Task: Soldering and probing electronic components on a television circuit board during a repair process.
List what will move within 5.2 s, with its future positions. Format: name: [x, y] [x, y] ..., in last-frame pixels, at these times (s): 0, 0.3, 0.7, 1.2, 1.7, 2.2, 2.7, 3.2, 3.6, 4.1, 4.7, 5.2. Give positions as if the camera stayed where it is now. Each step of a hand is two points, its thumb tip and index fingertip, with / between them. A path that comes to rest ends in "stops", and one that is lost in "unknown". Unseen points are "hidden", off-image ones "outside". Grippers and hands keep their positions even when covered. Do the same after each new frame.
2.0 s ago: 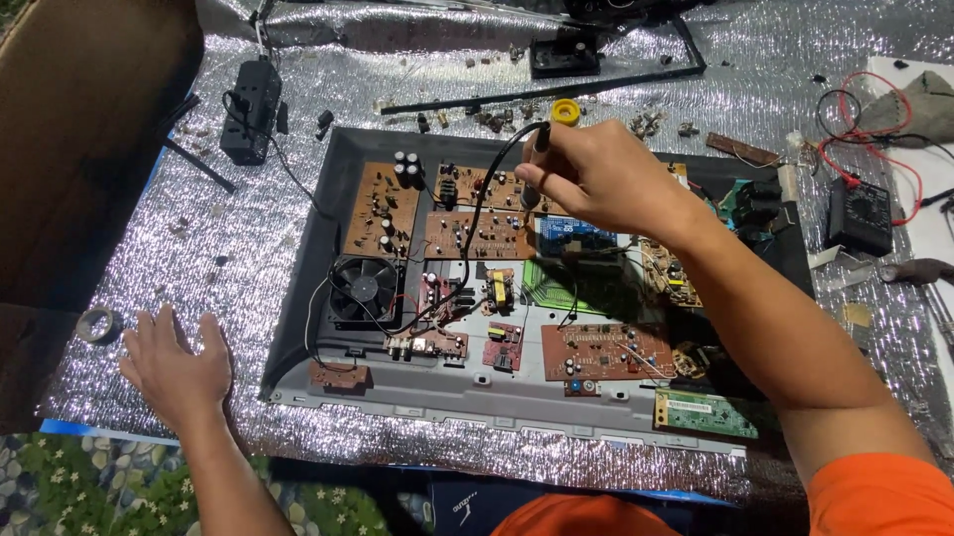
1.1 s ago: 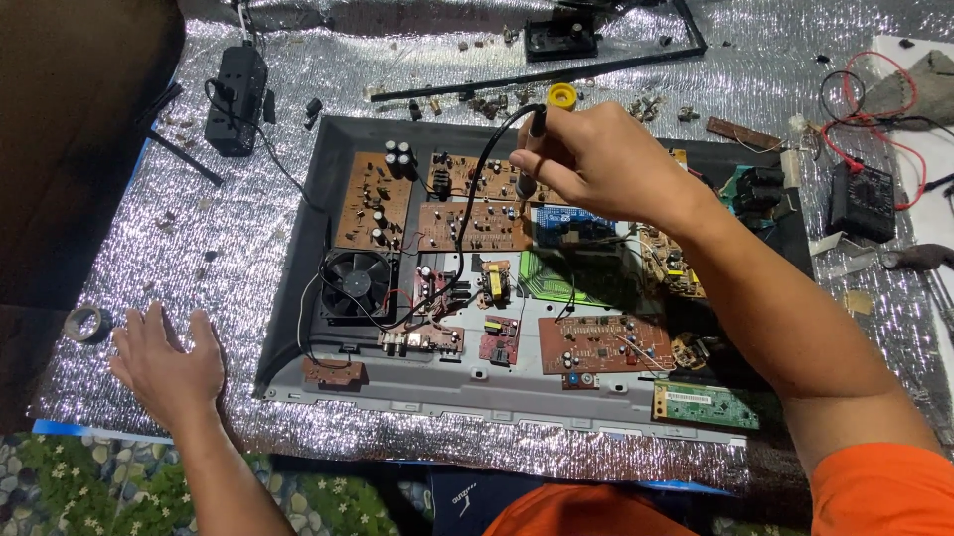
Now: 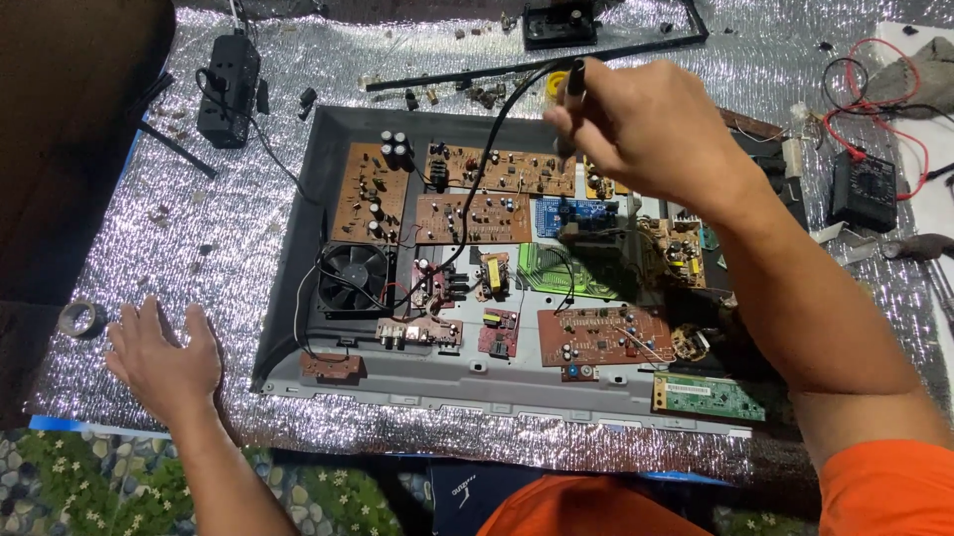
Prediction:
corded soldering iron: [569, 110] [590, 94] [593, 99] [585, 95] [580, 94] [580, 94] [581, 99] [575, 98] [574, 98] [580, 97] [585, 95] [591, 95]
right hand: [555, 114]/[584, 109] [579, 94]/[617, 91] [575, 97]/[607, 90] [572, 101]/[596, 91] [566, 100]/[589, 95] [567, 102]/[586, 100] [569, 104]/[587, 103] [566, 103]/[582, 105] [566, 103]/[582, 102] [568, 106]/[583, 105] [572, 99]/[602, 96] [576, 101]/[607, 97]

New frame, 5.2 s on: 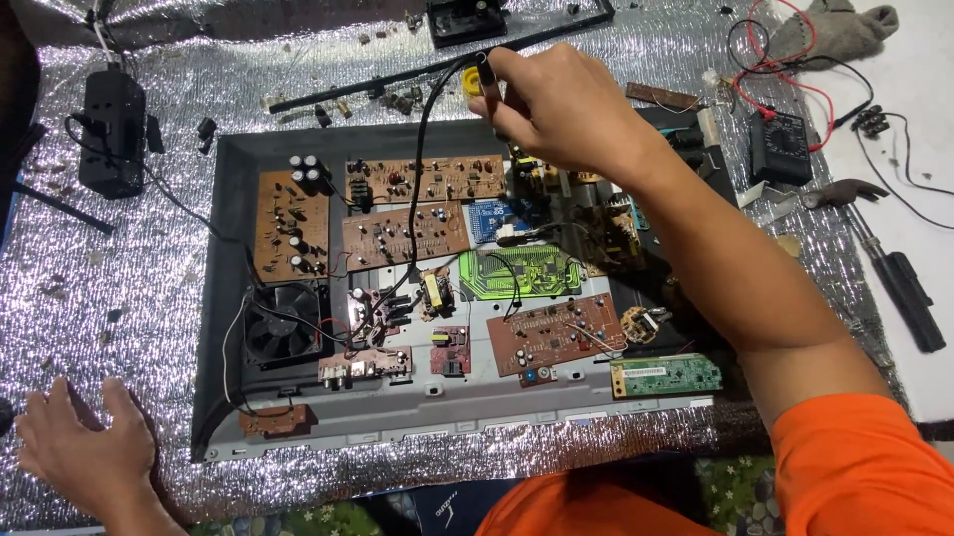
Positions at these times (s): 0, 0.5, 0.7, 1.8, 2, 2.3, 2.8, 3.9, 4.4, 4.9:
corded soldering iron: [492, 94] [488, 92] [484, 96] [492, 102] [492, 100] [490, 99] [493, 101] [502, 90] [516, 90] [516, 84]
left hand: [110, 383]/[58, 384] [109, 383]/[59, 385] [110, 382]/[55, 384] [108, 379]/[53, 381] [108, 380]/[55, 381] [110, 379]/[54, 383] [104, 381]/[49, 382] [442, 362]/[415, 329] [502, 265]/[439, 228] [515, 258]/[449, 232]
right hand: [478, 102]/[510, 93] [478, 109]/[502, 99] [474, 107]/[498, 102] [477, 113]/[501, 111] [477, 114]/[504, 113] [477, 114]/[499, 112] [479, 114]/[500, 112] [479, 105]/[524, 107] [501, 95]/[527, 105] [500, 86]/[527, 97]

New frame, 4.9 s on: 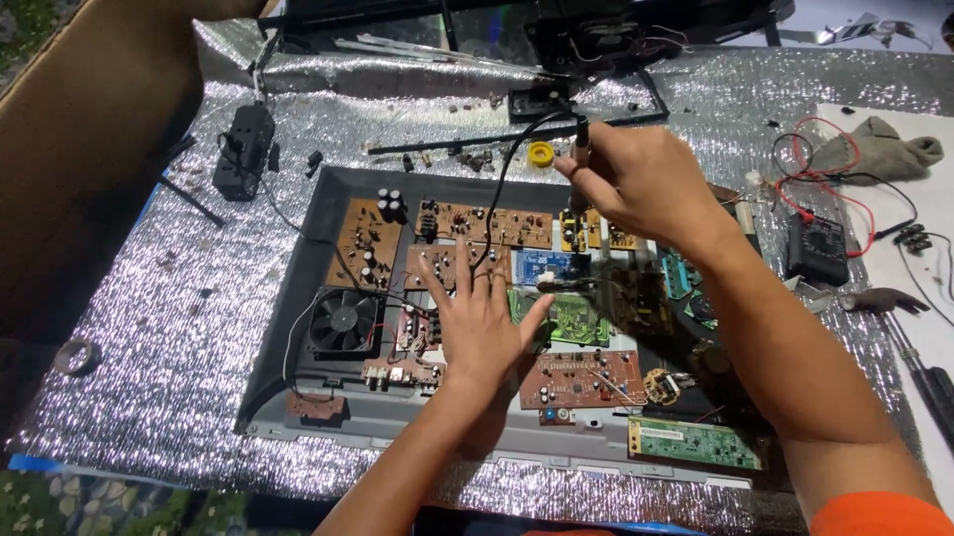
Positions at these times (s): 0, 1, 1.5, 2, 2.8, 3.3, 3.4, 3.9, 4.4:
corded soldering iron: [580, 161] [612, 150] [641, 137] [657, 139] stops
left hand: [556, 302]/[500, 274] [532, 319]/[517, 283] [636, 274]/[605, 256] [630, 242]/[610, 207] [618, 249]/[623, 240] [606, 257]/[618, 234] [601, 256]/[613, 225] [589, 263]/[595, 212] [597, 266]/[608, 202]
right hand: [567, 160]/[587, 171] [593, 152]/[629, 158] [625, 132]/[660, 138] [646, 138]/[664, 148] [645, 140]/[663, 148] [643, 141]/[657, 147] [644, 140]/[657, 146] [641, 144]/[654, 153] [638, 149]/[652, 151]

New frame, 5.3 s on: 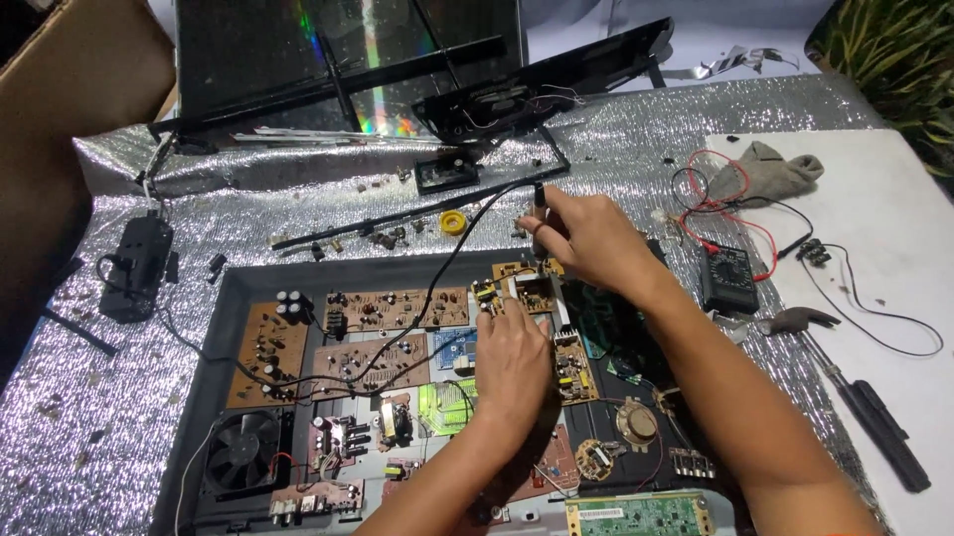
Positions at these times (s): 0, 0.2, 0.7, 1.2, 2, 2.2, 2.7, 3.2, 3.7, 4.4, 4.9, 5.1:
left hand: [552, 320]/[516, 316] [556, 326]/[519, 315] [533, 343]/[526, 307] [537, 346]/[524, 305] stops

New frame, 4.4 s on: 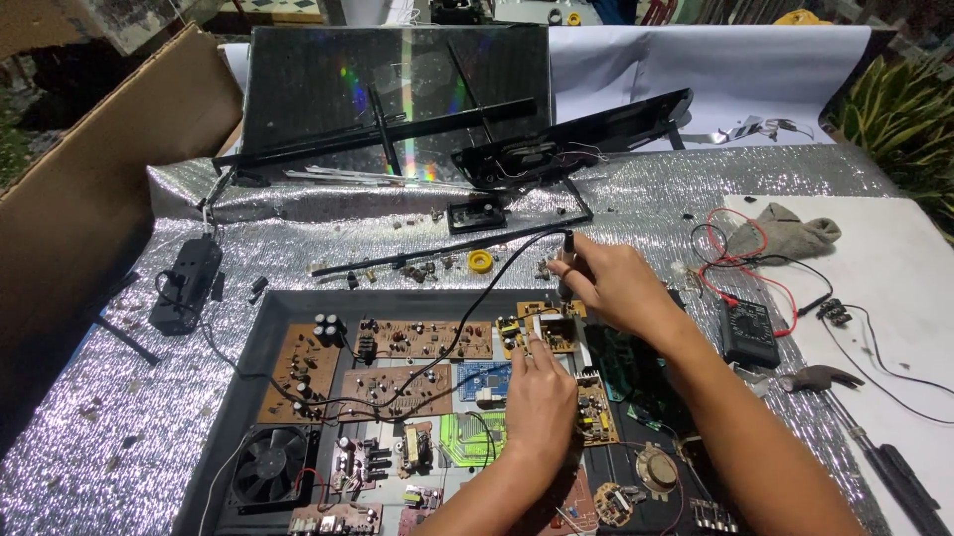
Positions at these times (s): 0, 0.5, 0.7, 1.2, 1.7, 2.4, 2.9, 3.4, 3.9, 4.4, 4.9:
corded soldering iron: [566, 262] [567, 262] [568, 263] [569, 263] [567, 262] [569, 268] [574, 264] [573, 265] [578, 264] [609, 263] [629, 301]
left hand: [554, 388]/[547, 348] [556, 395]/[549, 352] [556, 391]/[549, 348] [555, 384]/[544, 346] [553, 381]/[543, 344] [540, 382]/[543, 360] [543, 376]/[544, 352] [546, 372]/[543, 350] [542, 380]/[540, 362] [549, 390]/[559, 327] [508, 531]/[495, 481]
right hand: [555, 270]/[572, 270] [555, 271]/[572, 271] [555, 271]/[571, 272] [557, 270]/[575, 270] [556, 270]/[575, 270] [561, 274]/[574, 273] [565, 272]/[577, 272] [565, 270]/[578, 271] [568, 269]/[581, 269] [596, 267]/[615, 267] [615, 306]/[641, 300]

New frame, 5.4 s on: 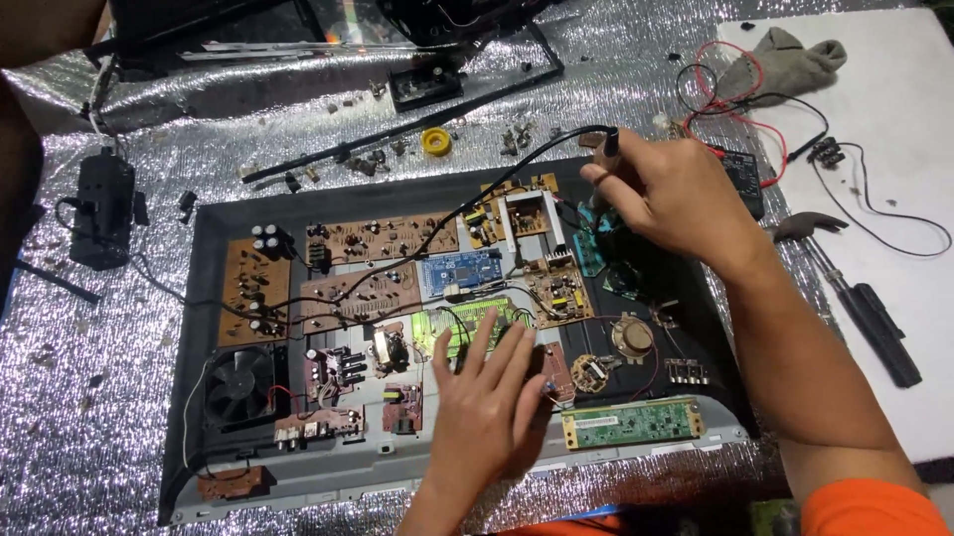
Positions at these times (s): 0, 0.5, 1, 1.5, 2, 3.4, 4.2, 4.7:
left hand: [545, 381]/[532, 335] [600, 384]/[584, 330] [667, 341]/[611, 271] [672, 327]/[605, 260] [670, 326]/[603, 260] [677, 336]/[611, 271] [657, 337]/[618, 277] [639, 320]/[596, 263]

